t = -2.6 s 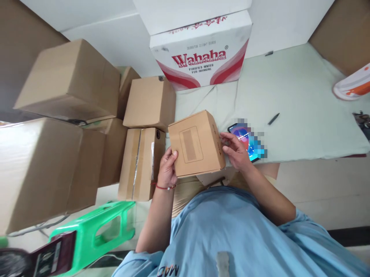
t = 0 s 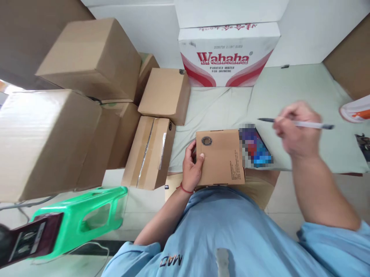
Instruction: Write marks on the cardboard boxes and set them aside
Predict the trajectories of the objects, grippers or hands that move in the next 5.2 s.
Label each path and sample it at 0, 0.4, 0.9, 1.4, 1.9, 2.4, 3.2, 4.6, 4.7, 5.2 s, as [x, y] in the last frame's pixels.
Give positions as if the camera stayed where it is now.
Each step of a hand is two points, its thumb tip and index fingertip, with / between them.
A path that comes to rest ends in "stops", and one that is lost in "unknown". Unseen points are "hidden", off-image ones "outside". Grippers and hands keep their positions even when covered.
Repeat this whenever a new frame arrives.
small printed cardboard box: [220, 157] [221, 157] [220, 156] [221, 156] [221, 156] [221, 156] [221, 156] [223, 150] [225, 150] [225, 144]
marker pen: [245, 133] [227, 136] [222, 138] [222, 140] [223, 138] [226, 135] [227, 142] [303, 137] stops
left hand: [204, 153]/[197, 141] [205, 150]/[200, 139] [205, 150]/[200, 139] [205, 150]/[200, 139] [205, 150]/[200, 140] [205, 150]/[200, 140] [205, 150]/[200, 140] [209, 160]/[200, 142] [212, 162]/[201, 141] [209, 152]/[204, 136]

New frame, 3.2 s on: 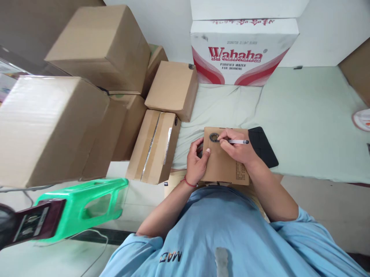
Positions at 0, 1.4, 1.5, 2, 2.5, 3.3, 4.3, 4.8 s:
small printed cardboard box: [225, 156] [233, 146] [234, 146] [230, 142] [224, 143] [227, 146] [219, 151] [219, 155]
marker pen: [234, 142] [310, 142] stops
black smartphone: [263, 147] [258, 147] [260, 146] [263, 147] [273, 148] [223, 140] [273, 150] [270, 157]
left hand: [210, 148]/[205, 138] [213, 159]/[205, 140] [216, 161]/[206, 139] [214, 151]/[210, 134] [213, 151]/[210, 136] [212, 151]/[211, 136] [213, 150]/[211, 136] [212, 156]/[208, 139]
right hand: [221, 140]/[219, 143] [254, 159]/[269, 147] [253, 159]/[269, 147] [254, 158]/[272, 145] [260, 158]/[281, 150] [214, 153]/[236, 137] [262, 151]/[278, 144] [241, 167]/[245, 153]

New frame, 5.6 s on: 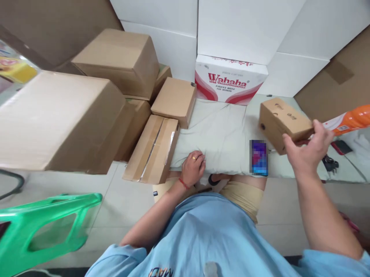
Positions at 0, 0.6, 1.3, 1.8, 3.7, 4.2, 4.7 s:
small printed cardboard box: [285, 125] [296, 114] stops
long taped cardboard box: [151, 149] [151, 149] [180, 159] [207, 149] [205, 155] [229, 161] [233, 158]
left hand: [203, 160]/[206, 157] [204, 163]/[208, 159] [167, 165]/[156, 158] [208, 174]/[200, 146] [184, 151]/[200, 159] [195, 173]/[203, 152] [202, 159]/[199, 145]
right hand: [280, 137]/[311, 120] [283, 132]/[283, 128] [197, 155]/[194, 147] [218, 161]/[215, 152] [232, 161]/[229, 151] unknown

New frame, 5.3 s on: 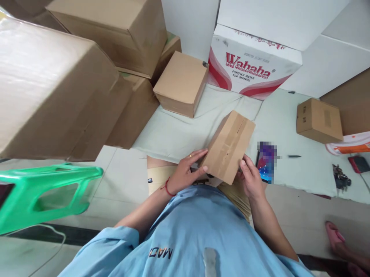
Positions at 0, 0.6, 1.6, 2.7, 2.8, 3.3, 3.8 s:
long taped cardboard box: [228, 147] [217, 147] [216, 165] [219, 150] [222, 151] [218, 147] [221, 148]
marker pen: [294, 156] [294, 156] [294, 156] [294, 156] [294, 156] [289, 151] [288, 133]
left hand: [208, 168]/[211, 151] [200, 159]/[197, 150] [185, 152]/[195, 155] [212, 129]/[205, 129] [215, 140]/[203, 128] [218, 165]/[227, 156] [223, 165]/[233, 155]
right hand: [242, 159]/[238, 152] [239, 171]/[236, 154] [261, 183]/[271, 154] [238, 205]/[236, 181] [250, 189]/[247, 181] [289, 154]/[285, 152] [278, 126]/[277, 123]

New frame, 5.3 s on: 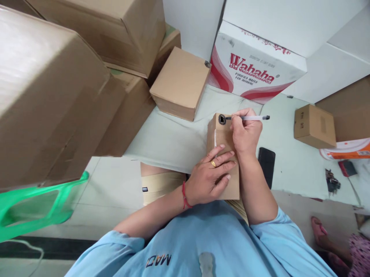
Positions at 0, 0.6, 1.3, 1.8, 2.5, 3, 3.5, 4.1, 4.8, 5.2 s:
long taped cardboard box: [223, 156] [222, 157] [222, 157] [222, 157] [222, 156] [222, 157] [222, 158] [216, 157] [195, 156] [206, 158]
marker pen: [247, 118] [248, 117] [246, 120] [248, 121] [248, 153] stops
black smartphone: [266, 166] [266, 166] [266, 166] [266, 166] [264, 166] [265, 167] [259, 164] [237, 152] [231, 148] [241, 161]
left hand: [227, 177]/[237, 166] [228, 176]/[238, 166] [228, 176]/[236, 165] [228, 176]/[237, 165] [227, 175]/[236, 165] [227, 175]/[237, 165] [229, 175]/[236, 169] [228, 177]/[238, 162] [190, 171]/[167, 146] [196, 176]/[175, 150]
right hand: [234, 117]/[233, 120] [236, 117]/[235, 118] [231, 118]/[230, 122] [237, 119]/[235, 123] [255, 164]/[277, 157] [253, 170]/[270, 166] unknown

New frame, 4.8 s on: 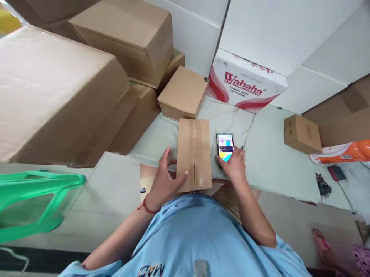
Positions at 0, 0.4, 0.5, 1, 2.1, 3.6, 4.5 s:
long taped cardboard box: [194, 155] [203, 154] [213, 154] [289, 167] [288, 170] stops
plain squarish cardboard box: [183, 92] [183, 92] [183, 92] [183, 92] [189, 107] [210, 143] [223, 171]
left hand: [188, 169]/[169, 147] [194, 172]/[176, 149] [203, 177]/[188, 152] [176, 134]/[164, 126] [181, 136]/[169, 122] [171, 169]/[168, 154] [182, 192]/[186, 182]
right hand: [219, 156]/[230, 148] [222, 175]/[220, 155] [222, 183]/[227, 157] [296, 183]/[299, 181] [203, 127]/[198, 136] [245, 157]/[236, 146] [255, 163]/[243, 162]

